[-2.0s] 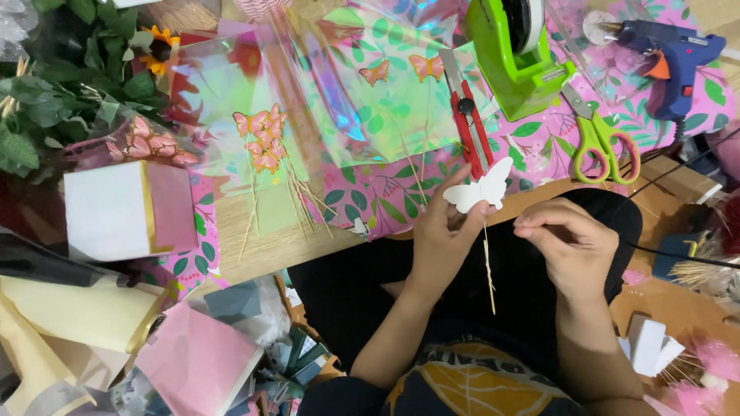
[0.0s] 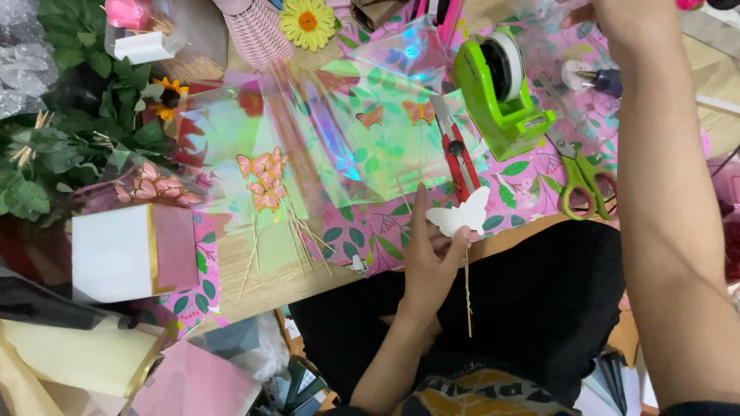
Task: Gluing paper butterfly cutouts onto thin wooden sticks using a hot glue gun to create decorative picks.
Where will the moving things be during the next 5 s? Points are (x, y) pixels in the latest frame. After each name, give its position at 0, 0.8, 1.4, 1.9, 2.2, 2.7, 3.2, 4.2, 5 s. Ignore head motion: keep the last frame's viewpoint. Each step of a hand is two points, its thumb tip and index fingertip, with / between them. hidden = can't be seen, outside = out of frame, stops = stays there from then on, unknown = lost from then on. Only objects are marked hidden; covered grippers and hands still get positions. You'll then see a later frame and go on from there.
white paper butterfly: (460, 216) (443, 212) (450, 214) (457, 213) (467, 212) (479, 212) (476, 218) (470, 227) (412, 209)
thin wooden stick: (467, 291) (442, 287) (446, 289) (452, 291) (474, 286) (492, 244) (500, 275) (511, 285) (484, 275)
left hand: (465, 232)/(419, 186) (446, 230)/(423, 197) (453, 233)/(428, 196) (461, 232)/(435, 193) (475, 232)/(443, 190) (473, 232)/(457, 206) (476, 227)/(452, 205) (467, 224)/(474, 218) (423, 221)/(412, 213)

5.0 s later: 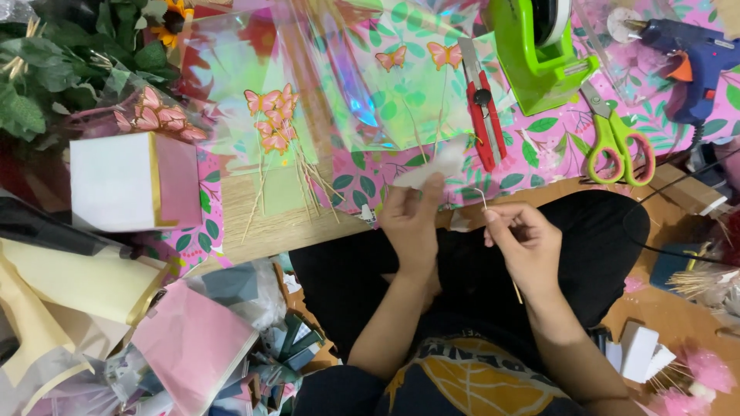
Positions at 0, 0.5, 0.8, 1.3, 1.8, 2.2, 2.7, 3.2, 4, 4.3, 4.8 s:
white paper butterfly: (432, 170) (449, 172) (480, 190) (513, 188) (508, 191) (487, 184) (437, 173) (478, 166) (478, 172) (451, 148) (500, 184)
thin wooden stick: (502, 247) (461, 138) (467, 156) (467, 156) (467, 156) (467, 156) (467, 156) (467, 156) (482, 200) (452, 175) (459, 158)
red utility knife: (482, 103) (482, 103) (482, 103) (482, 103) (482, 103) (482, 103) (494, 86) (577, 153) (554, 105) (598, 116) (548, 194)
left hand: (444, 184)/(433, 175) (452, 190)/(440, 177) (477, 212)/(469, 193) (509, 224)/(504, 191) (508, 224)/(505, 192) (474, 203)/(466, 176) (433, 195)/(419, 162) (478, 183)/(470, 158) (489, 200)/(475, 169) (462, 167)/(446, 144) (497, 204)/(493, 180)
right hand: (488, 213)/(487, 209) (460, 96)/(468, 92) (517, 195)/(529, 189) (519, 197)/(523, 198) (517, 193)/(521, 193) (561, 165)/(571, 158) (491, 111)/(509, 58) (601, 130)/(577, 132) (590, 78)/(557, 92) (642, 95)/(603, 99) (553, 200)/(556, 202)

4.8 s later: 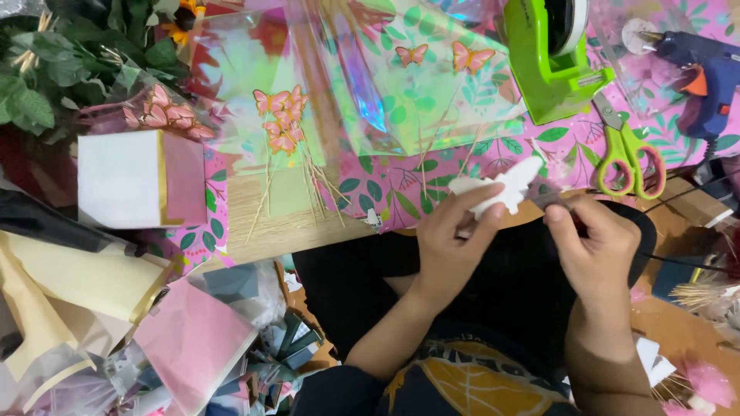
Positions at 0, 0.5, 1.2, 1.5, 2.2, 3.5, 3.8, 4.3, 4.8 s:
white paper butterfly: (501, 190) (521, 217) (511, 221) (512, 222) (506, 209) (498, 199) (495, 185) (491, 187) (490, 192)
red utility knife: (548, 201) (555, 225) (550, 226) (551, 228) (558, 230) (488, 134) stops
left hand: (497, 210)/(494, 186) (513, 240)/(514, 203) (505, 247)/(508, 208) (506, 248)/(510, 209) (500, 230)/(494, 196) (493, 221)/(486, 190) (481, 207)/(490, 185) (479, 186)/(500, 176) (487, 217)/(477, 176)
right hand: (553, 207)/(556, 210) (555, 224)/(559, 220) (546, 228)/(555, 229) (545, 230)/(553, 231) (564, 216)/(561, 220) (506, 205)/(513, 201) (503, 196)/(504, 192) (500, 189)/(494, 193) (495, 207)/(504, 199)

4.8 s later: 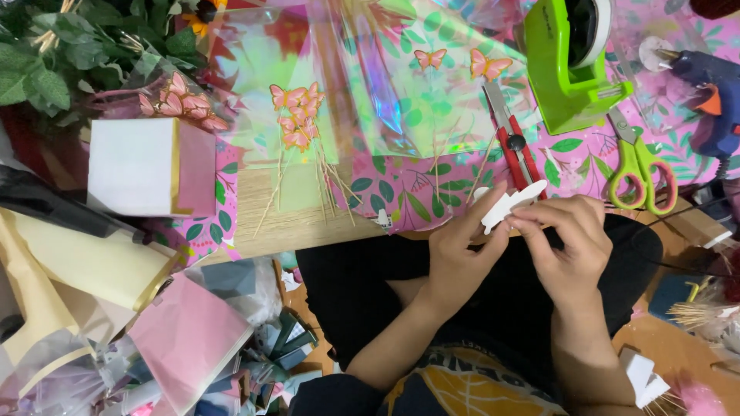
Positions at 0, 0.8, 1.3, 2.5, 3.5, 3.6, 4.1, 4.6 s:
white paper butterfly: (509, 203) (512, 214) (510, 213) (563, 258) (559, 257) (555, 254) (540, 237) (535, 216)
left hand: (505, 228)/(498, 186) (507, 230)/(485, 180) (499, 228)/(486, 193) (542, 270)/(550, 224) (533, 265)/(551, 232) (529, 260)/(550, 231) (521, 247)/(519, 224) (519, 220)/(520, 210)
right hand: (512, 219)/(523, 211) (551, 208)/(560, 207) (653, 174)/(658, 179) (616, 233)/(639, 231) (572, 245)/(589, 226) (562, 246)/(580, 229) (615, 186)/(636, 184) (712, 135)/outside

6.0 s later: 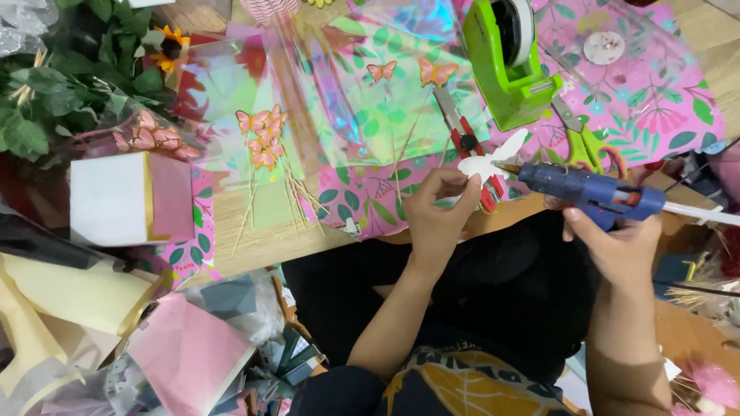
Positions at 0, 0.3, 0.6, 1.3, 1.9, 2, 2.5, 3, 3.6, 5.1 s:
white paper butterfly: (490, 161) (478, 160) (479, 160) (480, 162) (478, 159) (479, 159) (483, 160) (480, 158) (479, 155) (394, 143)
blue hot glue gun: (590, 194) (573, 193) (569, 195) (569, 200) (570, 207) (574, 205) (565, 203) (561, 204) (594, 186) (633, 65)
left hand: (476, 183)/(466, 182) (467, 182)/(457, 183) (466, 184)/(457, 183) (469, 185)/(459, 186) (467, 183)/(457, 184) (468, 183)/(458, 183) (470, 185)/(460, 184) (468, 182)/(457, 182) (465, 179)/(455, 180) (391, 166)/(384, 159)
right hand: (575, 213)/(587, 195) (559, 210)/(573, 195) (554, 213)/(570, 196) (551, 216)/(568, 198) (552, 223)/(575, 198) (554, 221)/(576, 196) (546, 220)/(567, 197) (545, 220)/(571, 197) (570, 205)/(607, 172) (637, 110)/(664, 101)

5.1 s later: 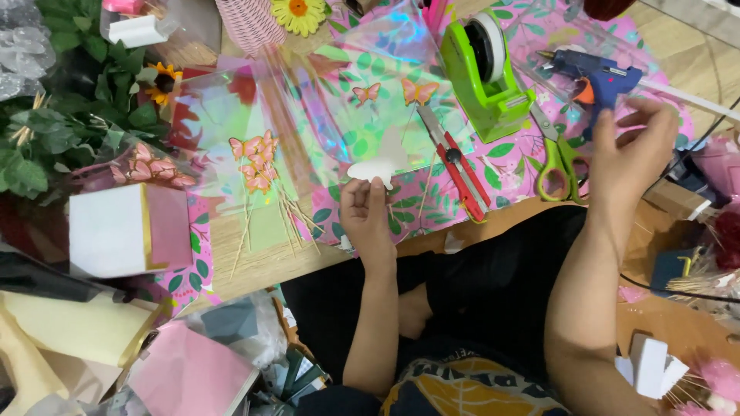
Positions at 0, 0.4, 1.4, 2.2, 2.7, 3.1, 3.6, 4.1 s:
white paper butterfly: (378, 164) (365, 173) (426, 177) (436, 204) (442, 202) (452, 209) (460, 211) (463, 209)
thin wooden stick: (427, 187) (404, 196) (407, 238) (379, 239) hidden hidden hidden (391, 277)
left hand: (377, 185)/(370, 179) (359, 189)/(351, 187) (421, 207)/(420, 196) (432, 223)/(433, 208) (435, 219)/(437, 206) (441, 217)/(447, 209) (443, 221)/(448, 211) (438, 217)/(445, 210)
right hand: (601, 117)/(623, 108) (421, 167)/(438, 167) (455, 243)/(453, 238) (444, 205)/(436, 199) (452, 196)/(445, 190) (451, 198)/(449, 193) (457, 195)/(457, 190) (471, 172)/(470, 170)

